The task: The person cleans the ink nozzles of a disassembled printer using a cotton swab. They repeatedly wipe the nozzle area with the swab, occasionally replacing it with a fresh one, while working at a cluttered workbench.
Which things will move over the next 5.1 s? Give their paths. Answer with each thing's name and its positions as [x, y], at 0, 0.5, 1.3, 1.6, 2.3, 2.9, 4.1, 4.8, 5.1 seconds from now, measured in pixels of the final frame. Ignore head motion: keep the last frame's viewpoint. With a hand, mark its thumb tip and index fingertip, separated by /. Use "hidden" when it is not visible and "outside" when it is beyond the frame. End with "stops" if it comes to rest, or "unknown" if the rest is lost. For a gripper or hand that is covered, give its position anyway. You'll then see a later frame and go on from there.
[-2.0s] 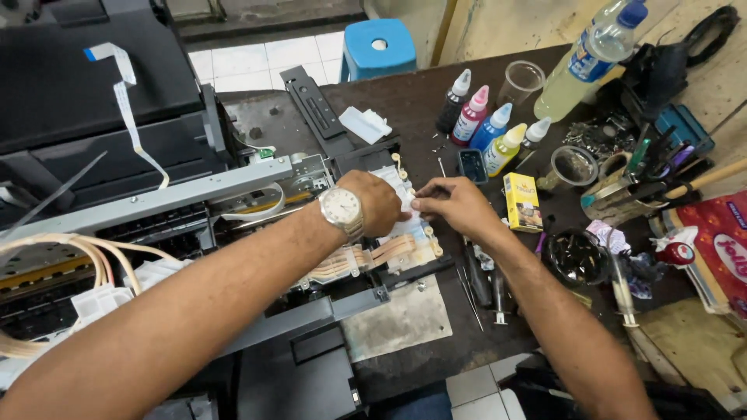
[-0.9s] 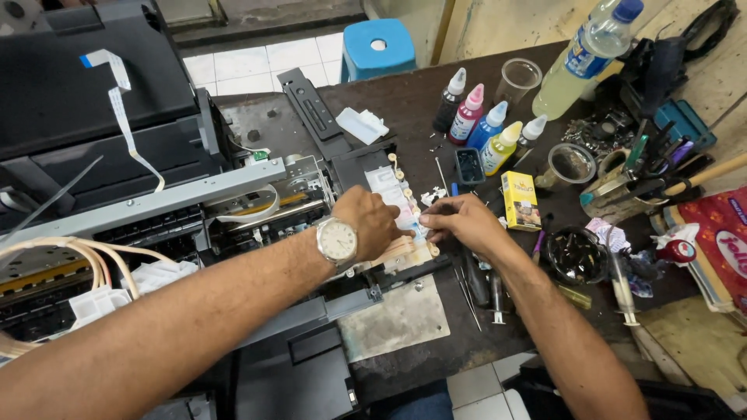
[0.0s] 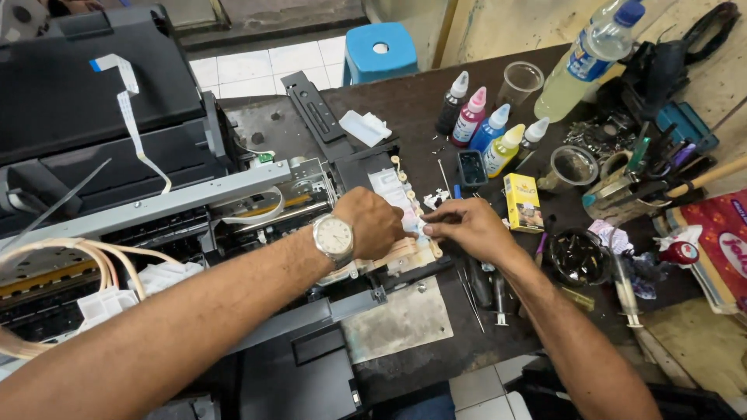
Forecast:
left hand: [383, 230]/[375, 240] [385, 229]/[385, 238] [396, 236]/[391, 243] [398, 231]/[394, 240] [396, 239]/[397, 246] [392, 246]/[390, 251] [399, 243]/[396, 241] [391, 234]/[384, 236] [410, 237]/[404, 238]

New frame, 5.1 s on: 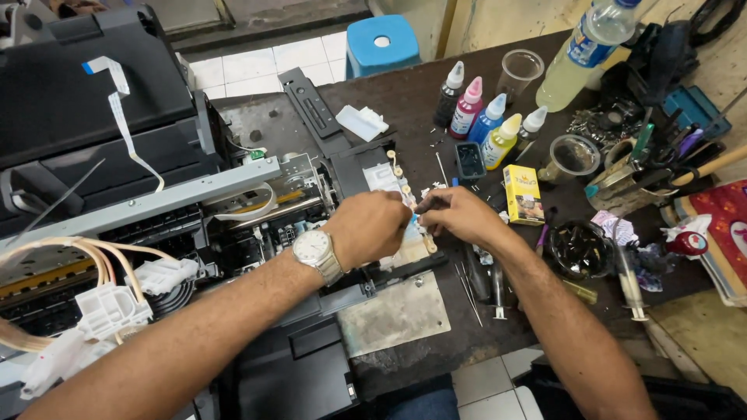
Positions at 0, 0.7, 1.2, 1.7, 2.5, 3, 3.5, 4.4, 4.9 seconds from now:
small ink-stained white tissue wad: [417, 219] [415, 218] [413, 218] [415, 215] [427, 208] [431, 230] [428, 240] stops
left hand: [402, 230]/[397, 231] [394, 246]/[393, 246] [396, 244]/[397, 245] [400, 238]/[394, 243] [393, 245]/[392, 249] [397, 255]/[384, 261] [400, 260]/[395, 262] [402, 264]/[389, 262] [406, 263]/[394, 259]
right hand: [422, 223]/[419, 215] [422, 223]/[418, 215] [421, 223]/[417, 216] [420, 219]/[416, 211] [425, 203]/[426, 197] [432, 233]/[432, 220] [425, 247]/[429, 233] stops

